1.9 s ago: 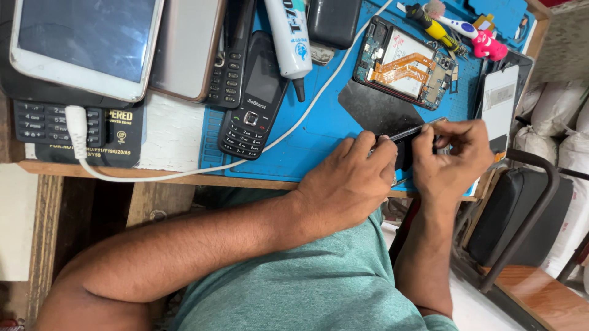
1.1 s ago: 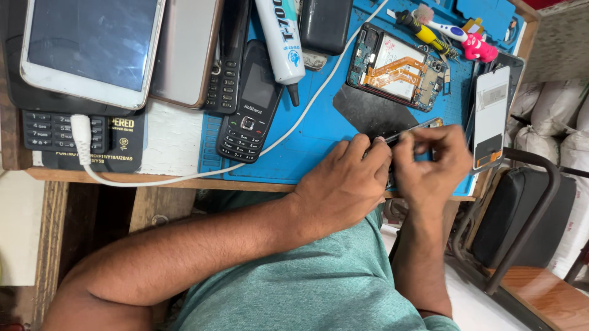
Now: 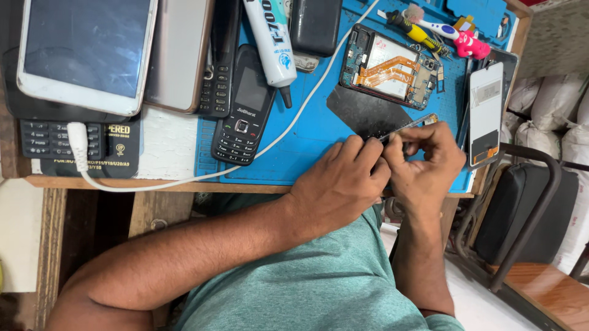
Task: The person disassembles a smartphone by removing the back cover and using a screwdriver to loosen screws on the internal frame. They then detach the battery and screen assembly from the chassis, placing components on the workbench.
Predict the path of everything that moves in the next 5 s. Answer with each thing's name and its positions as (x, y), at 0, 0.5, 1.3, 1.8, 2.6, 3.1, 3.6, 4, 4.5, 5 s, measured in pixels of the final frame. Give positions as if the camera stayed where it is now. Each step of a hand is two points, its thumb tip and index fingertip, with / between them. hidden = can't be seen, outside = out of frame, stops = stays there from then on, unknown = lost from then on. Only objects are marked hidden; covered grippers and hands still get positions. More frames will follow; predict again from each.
small thin metal scraping blade: (390, 134) (412, 127) (411, 126) (431, 119) (437, 114) (429, 116) (427, 115) (434, 112) (426, 117) (445, 114)
left hand: (372, 180)/(373, 168) (370, 178)/(368, 172) (370, 199)/(371, 171) (374, 202)/(375, 169) (373, 201)/(376, 166) (372, 203)/(377, 157) (371, 204)/(375, 160) (373, 204)/(377, 160) stops
right hand: (397, 135)/(409, 141) (416, 122)/(429, 128) (414, 126)/(424, 132) (425, 122)/(438, 126) (438, 114)/(448, 119) (434, 114)/(444, 119) (433, 115)/(442, 120) (434, 112)/(444, 117) (429, 114)/(439, 121) (447, 113)/(461, 119)

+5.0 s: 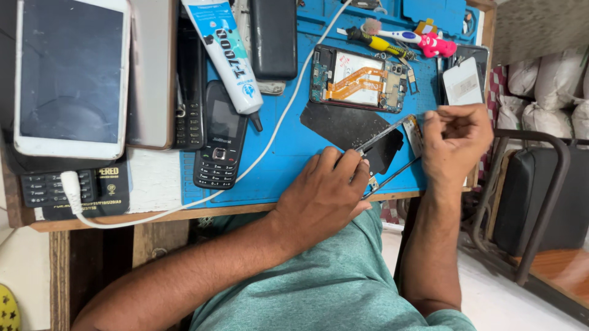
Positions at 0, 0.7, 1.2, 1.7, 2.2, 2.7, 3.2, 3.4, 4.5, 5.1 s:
hollow smartphone housing frame: (389, 157) (382, 160) (386, 153) (384, 150) (385, 153) (384, 152) (386, 151) (386, 164) (354, 165) (365, 168)
small thin metal scraping blade: (429, 111) (399, 122) (369, 145) (373, 140) (358, 149) (372, 143) (358, 148) (423, 131) (430, 153) (371, 134)
left hand: (367, 210)/(362, 161) (367, 210)/(362, 162) (364, 210)/(354, 179) (363, 213)/(351, 185) (362, 212)/(363, 160) (363, 212)/(352, 185) (360, 212)/(355, 176) (362, 212)/(359, 173) (309, 181)/(320, 137) (346, 192)/(348, 137)
right hand: (431, 110)/(446, 114) (406, 120)/(415, 126) (372, 144)/(381, 146) (373, 141)/(385, 142) (362, 148)/(374, 149) (376, 138)/(388, 143) (361, 150)/(371, 151) (433, 131)/(443, 136) (440, 151)/(440, 149) (379, 141)/(379, 133)

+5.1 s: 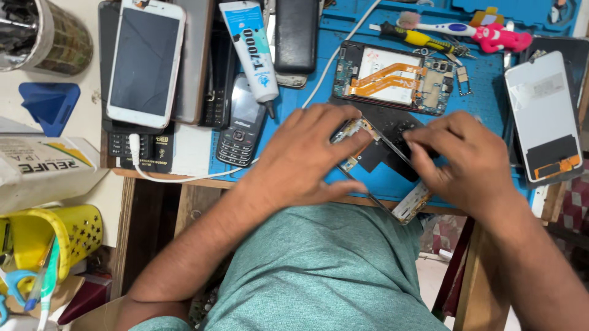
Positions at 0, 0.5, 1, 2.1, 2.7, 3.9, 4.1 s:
hollow smartphone housing frame: (382, 170) (381, 168) (387, 169) (392, 180) (390, 183) (390, 189) (392, 184)
small thin metal scraping blade: (404, 137) (377, 119) (377, 123) (405, 149) (403, 148) (404, 154) (393, 137)
left hand: (359, 192)/(366, 135) (375, 200)/(366, 134) (380, 182)/(366, 132) (383, 173)/(381, 135) (383, 180)/(382, 138) (382, 185)/(385, 145) (382, 180)/(383, 139)
right hand: (414, 146)/(412, 136) (386, 127)/(384, 117) (387, 132)/(384, 120) (412, 155)/(411, 148) (409, 154)/(410, 147) (411, 157)/(410, 150) (401, 145)/(401, 134)

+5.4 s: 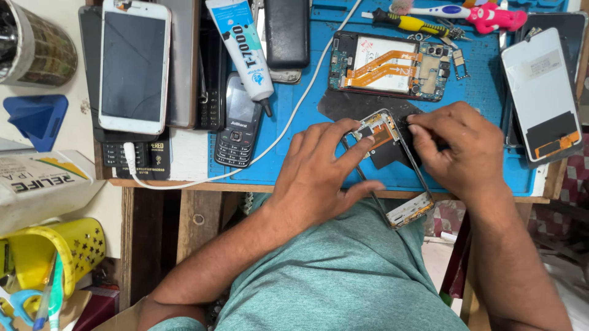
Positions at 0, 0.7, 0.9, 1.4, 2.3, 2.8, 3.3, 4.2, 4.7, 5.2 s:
hollow smartphone housing frame: (387, 169) (390, 173) (390, 175) (377, 156) (410, 158) (409, 149) (409, 151) (420, 147) (423, 145) (423, 152)
small thin metal scraping blade: (407, 122) (444, 144) (436, 144) (444, 151) (454, 133) (450, 111) (413, 134) (426, 141) (423, 139) (478, 90)
left hand: (376, 192)/(371, 141) (377, 170)/(388, 118) (378, 177)/(387, 119) (355, 136)/(355, 97) (391, 150)/(386, 144) (387, 153)/(403, 116) (392, 220)/(387, 161) (385, 193)/(398, 169) (383, 192)/(395, 173) (383, 194)/(399, 170)
right hand: (415, 126)/(416, 119) (451, 146)/(454, 139) (447, 148)/(449, 141) (451, 150)/(451, 146) (466, 129)/(470, 129) (458, 111)/(464, 117) (425, 138)/(426, 135) (432, 142)/(449, 144) (430, 135)/(446, 141) (486, 88)/(508, 88)

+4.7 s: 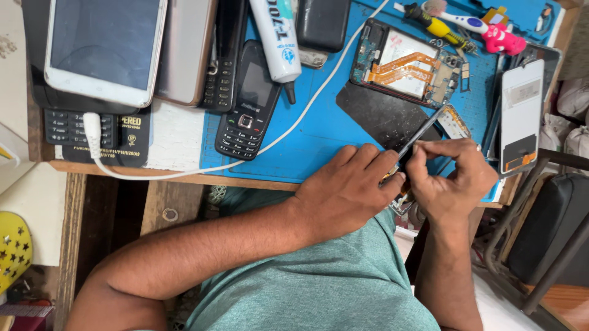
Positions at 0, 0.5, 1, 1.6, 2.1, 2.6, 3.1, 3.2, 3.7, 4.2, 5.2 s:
hollow smartphone housing frame: (425, 153) (427, 159) (437, 162) (413, 155) (413, 163) (408, 164) (401, 164) (403, 161) (406, 164) (409, 154) (414, 154)
small thin metal scraping blade: (414, 144) (468, 105) (449, 155) (427, 132) (413, 132) (380, 146) (371, 149) (378, 141) (375, 149) (388, 128) (447, 130)
left hand: (381, 193)/(392, 176) (380, 196)/(399, 174) (388, 237)/(412, 202) (388, 253)/(413, 228) (370, 171)/(437, 90) (361, 167)/(413, 86) (370, 156)/(410, 90) (369, 159)/(404, 89) (371, 166)/(401, 91) (366, 166)/(396, 97) (369, 179)/(395, 98)
right hand: (422, 141)/(435, 149) (475, 105)/(493, 108) (462, 155)/(473, 158) (440, 130)/(446, 129) (421, 136)/(437, 124) (386, 150)/(391, 143) (372, 151)/(385, 146) (375, 142)/(388, 142) (378, 150)/(390, 150) (386, 130)/(400, 130) (454, 133)/(465, 135)

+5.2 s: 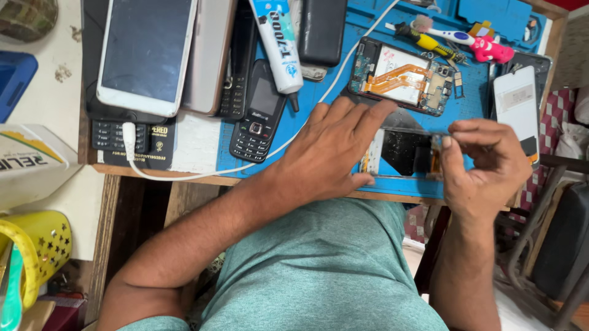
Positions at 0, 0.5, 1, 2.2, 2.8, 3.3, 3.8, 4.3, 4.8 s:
hollow smartphone housing frame: (409, 154) (420, 155) (436, 177) (434, 164) (430, 151) (430, 151) (434, 159) (433, 162) (438, 155)
phone chassis with battery and orange ribbon cables: (401, 77) (401, 77) (401, 77) (399, 79) (392, 49) (400, 63) (396, 74) stops
small thin metal scraping blade: (445, 134) (463, 128) (461, 127) (458, 144) (447, 154) (446, 151) (438, 149) (430, 148) (422, 146)
left hand: (372, 182)/(390, 104) (392, 208)/(394, 156) (399, 232)/(396, 191) (382, 104)/(410, 45) (373, 87)/(390, 26) (388, 99)/(395, 44) (407, 177)/(474, 82) (401, 187)/(480, 78) (404, 197)/(478, 81)
right hand: (452, 137)/(462, 138) (467, 130)/(475, 129) (470, 131)/(486, 125) (465, 145)/(478, 144) (454, 158)/(465, 155) (453, 152)/(463, 151) (441, 113)/(453, 112) (432, 120)/(442, 126) (427, 143)/(432, 145)

